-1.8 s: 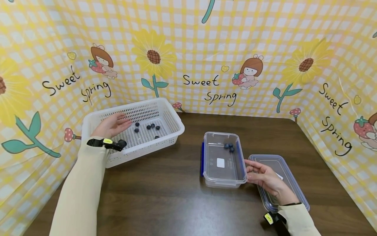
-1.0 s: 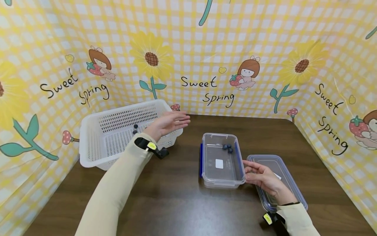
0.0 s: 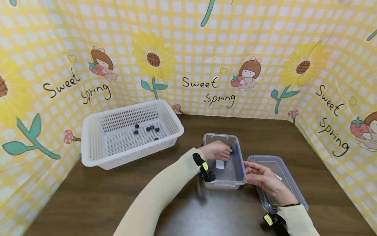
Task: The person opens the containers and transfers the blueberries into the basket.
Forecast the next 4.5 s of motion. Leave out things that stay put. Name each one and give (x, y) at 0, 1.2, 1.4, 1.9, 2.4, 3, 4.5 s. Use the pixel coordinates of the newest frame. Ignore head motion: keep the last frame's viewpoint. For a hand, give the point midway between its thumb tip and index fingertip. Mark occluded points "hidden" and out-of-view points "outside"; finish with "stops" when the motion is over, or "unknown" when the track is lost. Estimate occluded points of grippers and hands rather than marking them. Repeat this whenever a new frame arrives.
blueberry: (232, 151) (232, 153) (232, 155) (233, 154) (236, 149) (228, 137) (130, 120)
left hand: (226, 150) (228, 151) (229, 153) (229, 150) (231, 145) (222, 133) (126, 116)

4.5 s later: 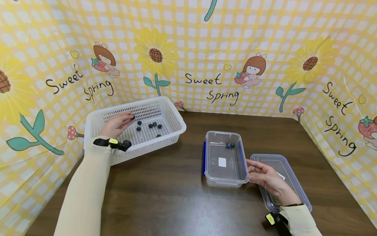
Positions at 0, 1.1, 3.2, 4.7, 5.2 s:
blueberry: (133, 117) (164, 129) stops
left hand: (128, 113) (163, 106) unknown

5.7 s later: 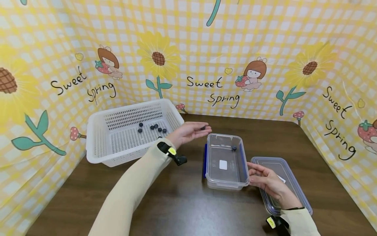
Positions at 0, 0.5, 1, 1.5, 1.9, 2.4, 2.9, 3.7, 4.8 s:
blueberry: (203, 128) (164, 120) (126, 117) (138, 128) stops
left hand: (200, 124) (160, 116) (120, 112) (112, 118) (119, 115) (158, 112) (198, 123) (227, 146) (231, 145)

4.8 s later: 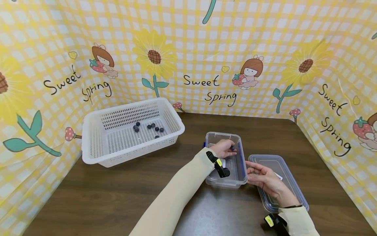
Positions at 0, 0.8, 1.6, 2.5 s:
blueberry: (233, 148) (234, 145) (208, 132) (134, 117)
left hand: (229, 144) (233, 142) (206, 129) (134, 112)

